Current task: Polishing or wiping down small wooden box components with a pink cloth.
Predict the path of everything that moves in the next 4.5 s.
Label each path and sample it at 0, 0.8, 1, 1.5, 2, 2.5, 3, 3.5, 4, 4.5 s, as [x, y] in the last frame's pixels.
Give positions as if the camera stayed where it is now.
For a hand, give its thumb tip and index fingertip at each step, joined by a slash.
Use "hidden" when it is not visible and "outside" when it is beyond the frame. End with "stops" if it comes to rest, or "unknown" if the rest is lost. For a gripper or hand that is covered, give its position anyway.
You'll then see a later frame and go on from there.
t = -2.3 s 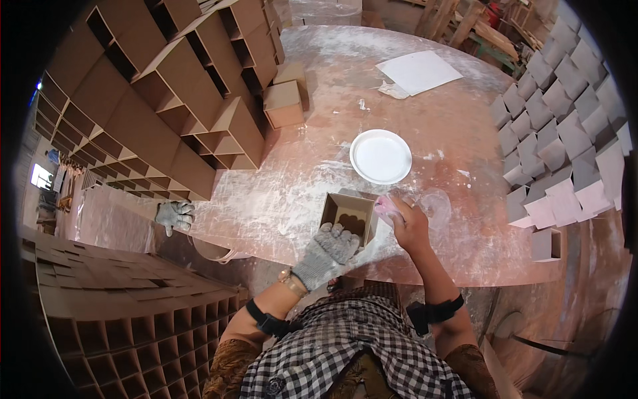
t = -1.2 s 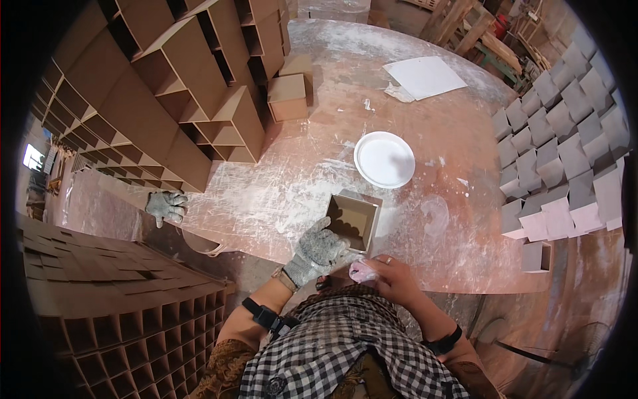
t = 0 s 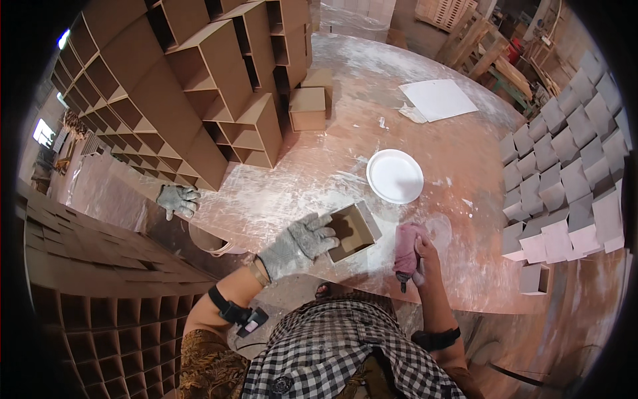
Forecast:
pink cloth: [407, 249] [381, 247] [361, 206] [397, 267] [411, 287] [409, 275] [409, 277] [407, 279] [403, 225] [283, 256]
small whitewashed wooden box: [352, 231] [344, 231] [346, 231] [345, 230] [341, 229] [335, 222] [332, 200] [334, 201] [336, 227] [339, 205]
left hand: [325, 255]/[338, 243] [350, 265]/[347, 254] [350, 264]/[347, 253] [349, 268]/[347, 252] [322, 260]/[331, 250] [318, 261]/[318, 249] [283, 223]/[297, 210] [292, 217]/[304, 205] [343, 233]/[340, 220] [355, 246]/[350, 234]
right hand: [415, 237]/[409, 228] [383, 246]/[374, 239] [365, 210]/[359, 202] [404, 272]/[398, 259] [417, 281]/[417, 270] [416, 270]/[415, 259] [417, 268]/[415, 260] [415, 271]/[413, 264] [412, 229]/[415, 204] [314, 258]/[295, 236]

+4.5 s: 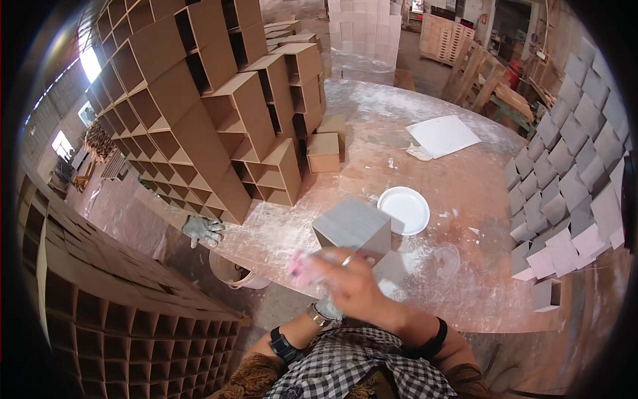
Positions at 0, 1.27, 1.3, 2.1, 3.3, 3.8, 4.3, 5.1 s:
pink cloth: [305, 269] [436, 280] [436, 280] [364, 321] [429, 304] [448, 317] [491, 382] [496, 378]
small whitewashed wooden box: [352, 232] [343, 218] [345, 219] [365, 219] [361, 227] [433, 263] [555, 303] [563, 287]
left hand: [366, 267]/[362, 257] [328, 263]/[340, 243] [328, 263]/[340, 243] [349, 262]/[364, 245] [341, 273]/[349, 263] [414, 292]/[421, 287] [538, 314]/[540, 313] [557, 293]/[557, 294]
right hand: [330, 273]/[315, 252] [454, 273]/[449, 262] [454, 272]/[449, 259] [397, 310]/[384, 292] [443, 297]/[436, 288] [468, 318]/[462, 310] [499, 384]/[499, 377] [503, 380]/[504, 375]

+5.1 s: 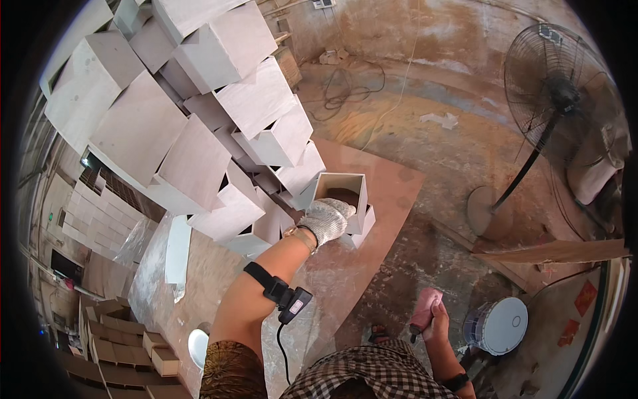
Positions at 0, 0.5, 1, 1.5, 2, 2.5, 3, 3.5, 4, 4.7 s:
pink cloth: [425, 309] [420, 309] [410, 308] [314, 315] [253, 367] [252, 374] [243, 379] [248, 381] [249, 381] [230, 375]
small whitewashed wooden box: [339, 202] [339, 206] [318, 234] stops
left hand: [340, 219]/[345, 215] [343, 223]/[348, 219] [346, 251]/[350, 233] [318, 341]/[309, 314] [257, 375]/[255, 359] [253, 384]/[253, 368] [247, 388]/[245, 374] [252, 391]/[251, 375] [250, 389]/[251, 375] [231, 387]/[231, 376]
right hand: [434, 301]/[431, 294] [430, 301]/[427, 293] [419, 300]/[415, 289] [318, 316]/[313, 299] [363, 350]/[359, 353] [358, 380]/[359, 388] [353, 378]/[356, 387] [358, 383]/[358, 389] [364, 384]/[365, 389] [242, 388]/[237, 363]

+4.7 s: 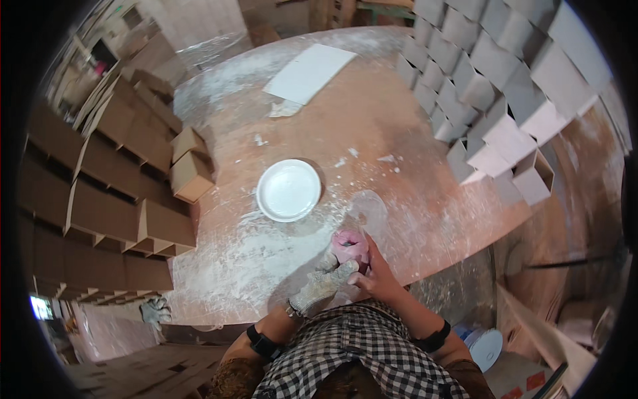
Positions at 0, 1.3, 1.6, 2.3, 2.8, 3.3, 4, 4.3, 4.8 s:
pink cloth: [350, 247] [318, 256] [322, 255] [328, 242] [335, 233] [349, 253] [338, 259] [351, 260] [346, 249]
small brown wooden box: [191, 178] [191, 178] [191, 178] [191, 178] [191, 178] [194, 173] [198, 178] [200, 179] [220, 209]
left hand: [352, 266]/[354, 250] [307, 268]/[298, 259] [306, 259]/[302, 249] [306, 247]/[301, 219] [233, 217]/[229, 210] [195, 170]/[187, 162] [206, 182]/[189, 159] [199, 160]/[186, 158] [213, 191]/[216, 191]
right hand: [352, 273]/[360, 234] [322, 268]/[313, 235] [335, 220]/[310, 229] [340, 215]/[320, 222] [345, 210]/[327, 215] [360, 234]/[348, 232] [355, 239]/[331, 242] [368, 242]/[348, 242] [352, 234]/[341, 231]

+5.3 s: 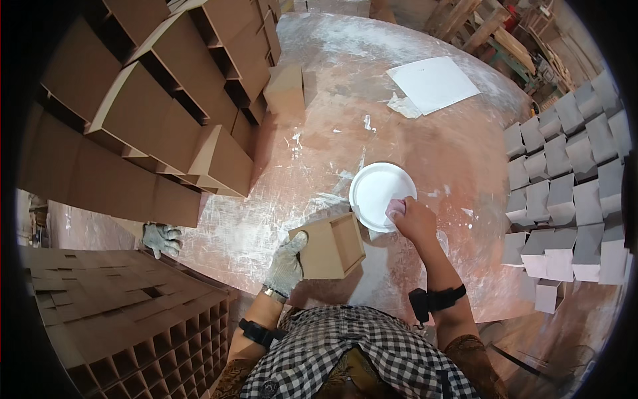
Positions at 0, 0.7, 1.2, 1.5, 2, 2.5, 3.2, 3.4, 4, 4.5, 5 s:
pink cloth: [396, 208] [411, 218] [403, 222] [373, 245] [362, 222] [358, 222] [346, 232] [351, 264] [343, 225] [341, 259] [352, 244]
left hand: [300, 233]/[311, 226] [290, 235]/[305, 228] [304, 236]/[320, 229] [302, 237]/[319, 230] [306, 236]/[320, 228] [307, 236]/[320, 229] [308, 236]/[320, 228] [305, 235]/[320, 228] [309, 230]/[321, 222] [303, 223]/[316, 218] [315, 269]/[315, 256]
right hand: [394, 215]/[405, 208] [412, 203]/[405, 203] [402, 225]/[407, 216] [373, 252]/[373, 235] [362, 231]/[368, 213] [359, 229]/[367, 213] [343, 235]/[347, 218] [349, 270]/[347, 247] [341, 223]/[348, 210] [355, 266]/[338, 249] [354, 249]/[354, 232]

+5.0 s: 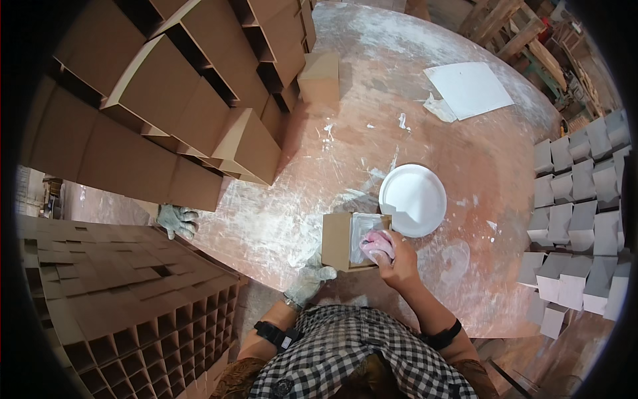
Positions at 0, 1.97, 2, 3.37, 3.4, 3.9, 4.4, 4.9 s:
pink cloth: [377, 246] [361, 253] [361, 255] [361, 251] [363, 250] [371, 230] [357, 273] [353, 241]
small brown wooden box: [355, 241] [351, 237] [350, 237] [354, 235] [355, 234] [346, 241] [349, 258] [342, 256]
left hand: [335, 268]/[336, 253] [324, 217]/[338, 210] [324, 216]/[338, 210] [326, 226]/[336, 221] [324, 235]/[335, 228] [322, 240]/[331, 223] [323, 234]/[335, 228] [323, 234]/[334, 229]
right hand: [379, 252]/[381, 234] [370, 257]/[350, 244] [371, 260]/[352, 247] [376, 257]/[365, 238] [377, 257]/[367, 237] [370, 234]/[369, 216] [365, 283]/[346, 273] [362, 248]/[356, 228]

